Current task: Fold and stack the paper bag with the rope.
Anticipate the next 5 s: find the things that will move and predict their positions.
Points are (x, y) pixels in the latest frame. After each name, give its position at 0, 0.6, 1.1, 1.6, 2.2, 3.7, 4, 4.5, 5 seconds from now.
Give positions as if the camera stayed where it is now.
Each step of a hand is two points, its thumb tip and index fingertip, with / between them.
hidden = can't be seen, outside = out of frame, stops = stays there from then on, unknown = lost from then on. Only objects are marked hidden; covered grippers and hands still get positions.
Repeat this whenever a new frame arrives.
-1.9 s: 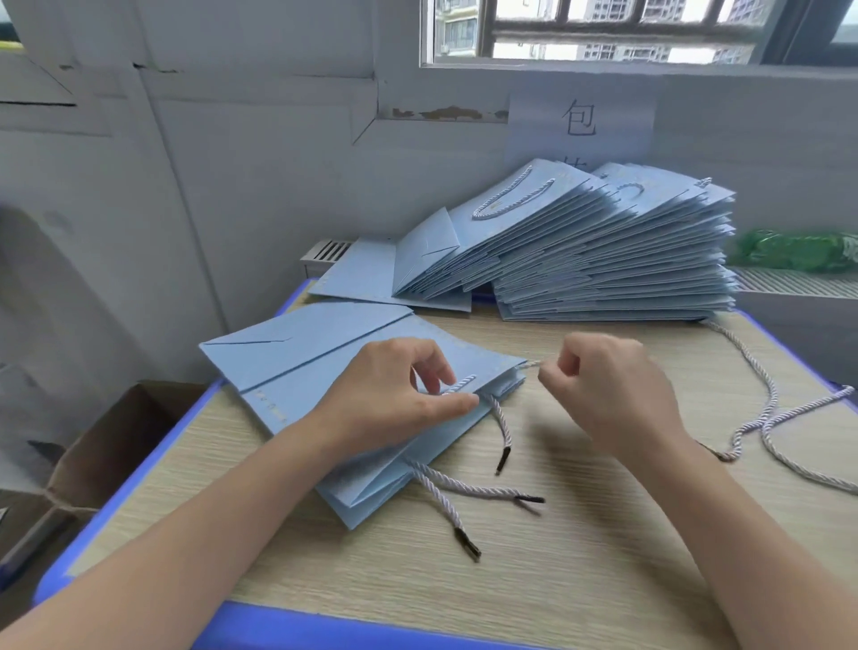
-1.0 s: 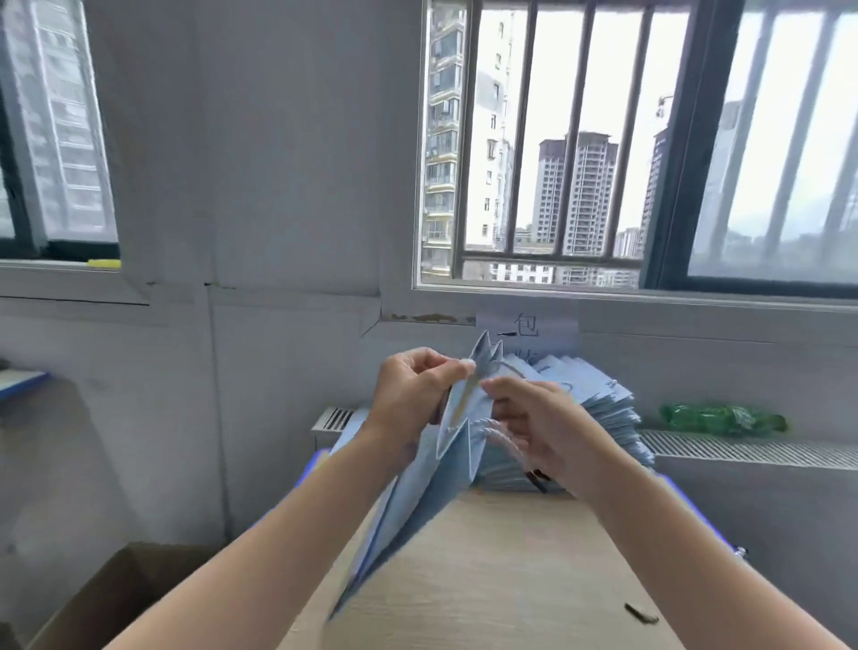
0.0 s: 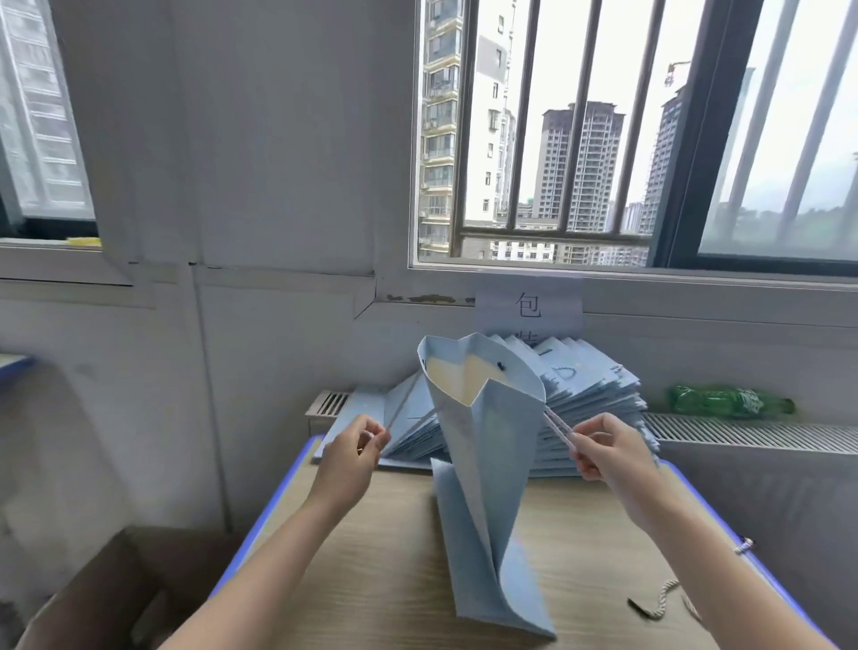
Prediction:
light blue paper bag: (488, 469) (756, 571) (760, 594) (545, 559) (451, 426) (474, 632) (462, 632) (451, 611) (446, 631)
left hand: (387, 430)/(382, 448) (370, 450)/(376, 463) (446, 469)/(448, 483) (454, 489)/(442, 483) (304, 317)/(303, 309) (398, 503)/(411, 498) (445, 496)/(441, 462) (434, 490)/(432, 463) (423, 522)/(403, 489)
right hand: (570, 439)/(575, 440) (572, 470)/(576, 470) (545, 470)/(550, 472) (493, 408)/(492, 408) (611, 342)/(600, 340) (526, 498)/(533, 474) (450, 498)/(444, 470) (454, 502)/(446, 471) (456, 516)/(459, 488)

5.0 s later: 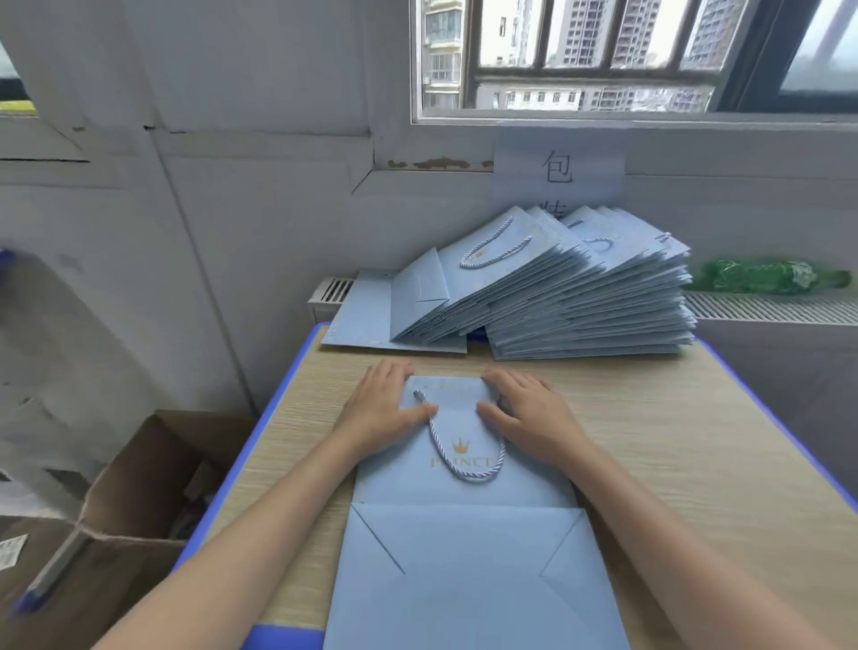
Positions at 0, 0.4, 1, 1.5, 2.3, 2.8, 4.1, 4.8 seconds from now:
light blue paper bag: (466, 509) (401, 421) (467, 283) (454, 272) (479, 260) stops
left hand: (438, 406)/(416, 374) (400, 298)/(391, 261) (437, 302)/(423, 290) (453, 297)/(455, 300) outside outside outside outside
right hand: (474, 400)/(477, 372) (491, 344)/(481, 302) (465, 296)/(464, 285) (490, 310)/(483, 288) outside outside outside outside

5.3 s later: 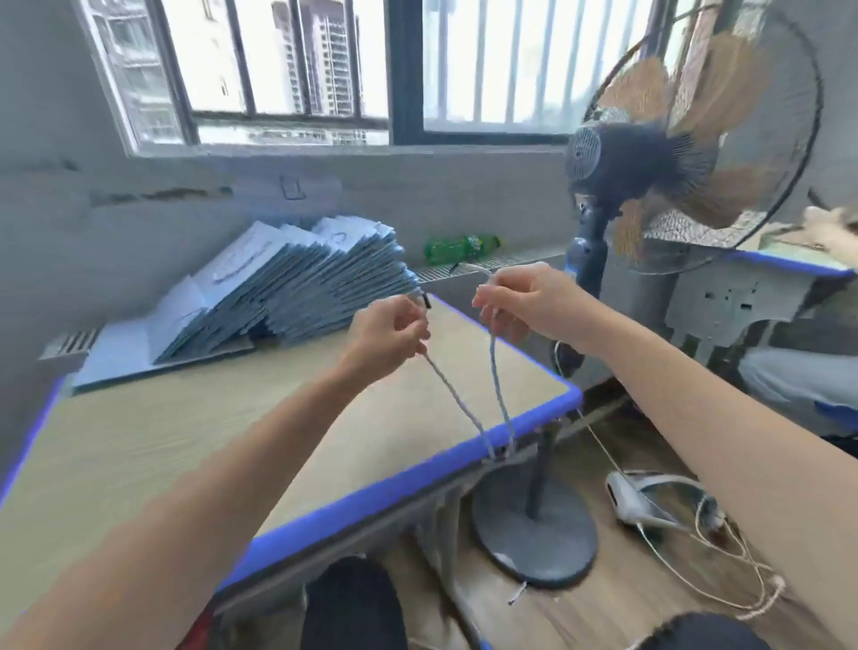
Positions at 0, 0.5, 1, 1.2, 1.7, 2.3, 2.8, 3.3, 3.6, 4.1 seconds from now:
light blue paper bag: (127, 351) (127, 351) (127, 351) (127, 351) (113, 350) (34, 373) (205, 451) (190, 422) (186, 413) (182, 418)
twisted rope handle: (499, 395) (391, 371) (365, 339) (389, 336) (389, 336) (389, 336) (390, 335) (391, 334) (380, 345) (351, 357)
twisted rope handle: (456, 398) (313, 361) (334, 327) (347, 321) stops
left hand: (419, 327)/(424, 329) (291, 370)/(301, 348) (222, 364)/(227, 346) (154, 373)/(162, 365) (64, 378)/(37, 392) outside (154, 369)/(151, 362) (326, 403)/(291, 380) (306, 424)/(268, 389) (298, 424)/(268, 405)
right hand: (480, 294)/(478, 311) (347, 365)/(349, 341) (377, 346)/(365, 326) (305, 340)/(294, 340) (167, 345)/(159, 343) (169, 311)/(172, 320) (283, 345)/(299, 363) (322, 350)/(325, 353) (300, 385)/(292, 386) (286, 424)/(284, 430)

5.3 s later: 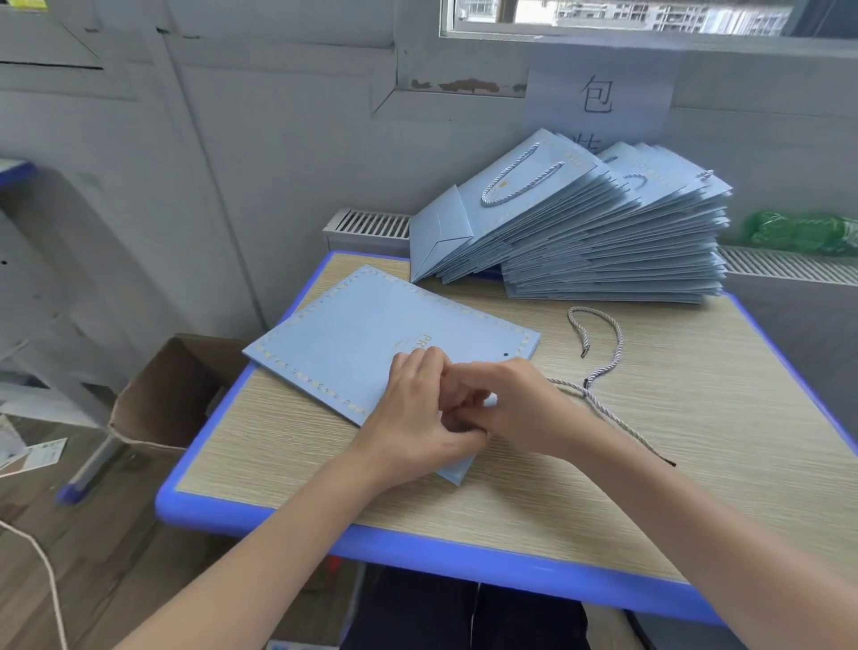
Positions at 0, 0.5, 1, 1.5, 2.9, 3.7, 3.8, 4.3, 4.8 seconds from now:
light blue paper bag: (395, 355) (389, 353) (368, 343) (375, 342) (398, 364) (418, 357) (419, 354) (383, 270) (377, 376)
twisted rope handle: (576, 390) (522, 355) (473, 392) (504, 402) (479, 376) (506, 385) (506, 382) (520, 374) (536, 365)
left hand: (481, 428)/(452, 395) (457, 378)/(431, 411) (461, 393)/(450, 357) (486, 350)/(475, 325) (507, 393)/(489, 354) (506, 384)/(491, 369) (491, 416)/(486, 387) (462, 293)/(451, 282) (521, 409)/(486, 364)
right hand: (456, 420)/(439, 413) (483, 399)/(484, 417) (522, 389)/(536, 402) (560, 386)/(542, 378) (545, 358)/(524, 371) (577, 348)/(593, 358) (566, 349)/(585, 361) (514, 306)/(510, 301) (544, 319)/(547, 339)

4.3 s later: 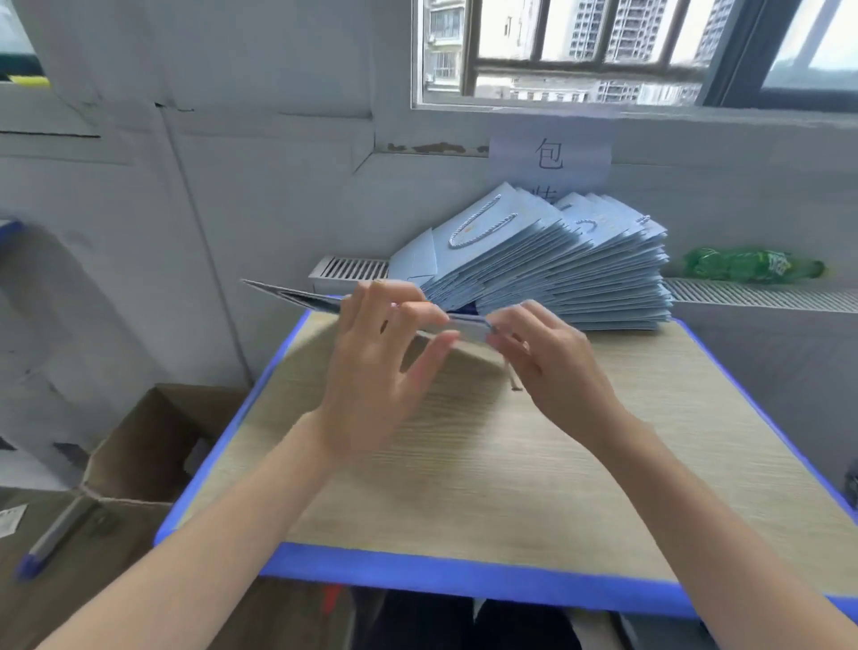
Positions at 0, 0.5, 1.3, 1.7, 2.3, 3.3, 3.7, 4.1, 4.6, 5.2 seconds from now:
light blue paper bag: (375, 306) (371, 403) (378, 388) (381, 387) (381, 390) (354, 380) (362, 392) (390, 412) (385, 405) (377, 389)
twisted rope handle: hidden hidden (566, 338) (554, 361) (555, 372) (441, 382) (468, 401) (480, 400) (470, 411) (477, 378)
left hand: (445, 322)/(435, 313) (503, 424)/(470, 388) (499, 435)/(463, 390) (496, 441)/(452, 376) (488, 436)/(453, 382) (456, 406)/(439, 371) (487, 410)/(460, 359) (507, 441)/(482, 399) (496, 410)/(467, 405) (469, 379)/(448, 392)
right hand: (491, 332)/(487, 328) (519, 345)/(524, 363) (552, 375)/(546, 376) (470, 410)/(463, 412) (451, 419)/(444, 417) (520, 394)/(531, 410) (502, 380)/(491, 366) (488, 381)/(491, 381) (506, 380)/(493, 395) (548, 356)/(560, 375)

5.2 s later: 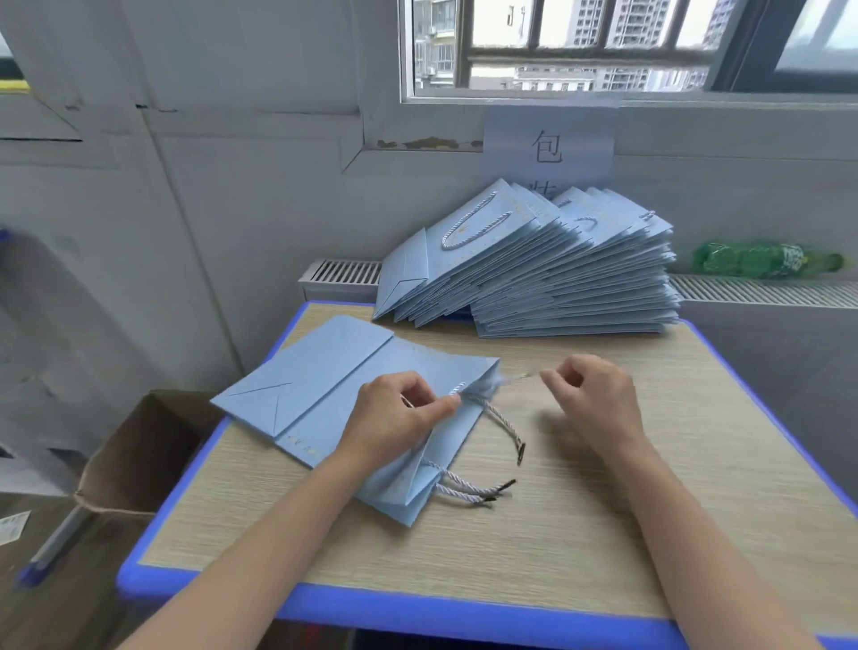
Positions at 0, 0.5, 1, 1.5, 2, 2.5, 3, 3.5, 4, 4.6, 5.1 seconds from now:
light blue paper bag: (359, 409) (365, 381) (430, 322) (459, 312) (459, 282) (432, 283) (434, 290) (428, 302) (509, 508) (497, 523) (471, 501)
twisted rope handle: (503, 422) (495, 416) (509, 177) (552, 185) (606, 212) (561, 230) (520, 224) hidden hidden hidden hidden
twisted rope handle: (469, 393) (464, 308) (428, 270) (391, 230) (353, 189) (315, 220) (362, 213) (427, 342) (495, 476) stops
left hand: (458, 396)/(436, 411) (466, 310)/(447, 338) (441, 152)/(438, 162) (441, 161)/(438, 165) (311, 202)/(313, 218) (293, 246)/(285, 260) (328, 239)/(320, 245) (440, 235)/(476, 218) (377, 358)/(389, 352) (448, 391)/(443, 350) (482, 349)/(494, 323)
right hand: (544, 368)/(558, 389) (472, 349)/(470, 376) (470, 147)/(470, 172) (495, 170)/(496, 182) (631, 212)/(642, 232) (582, 243)/(599, 277) (544, 235)/(564, 257) (471, 193)/(491, 233) (559, 388)/(580, 357) (451, 390)/(446, 356) (529, 339)/(513, 317)

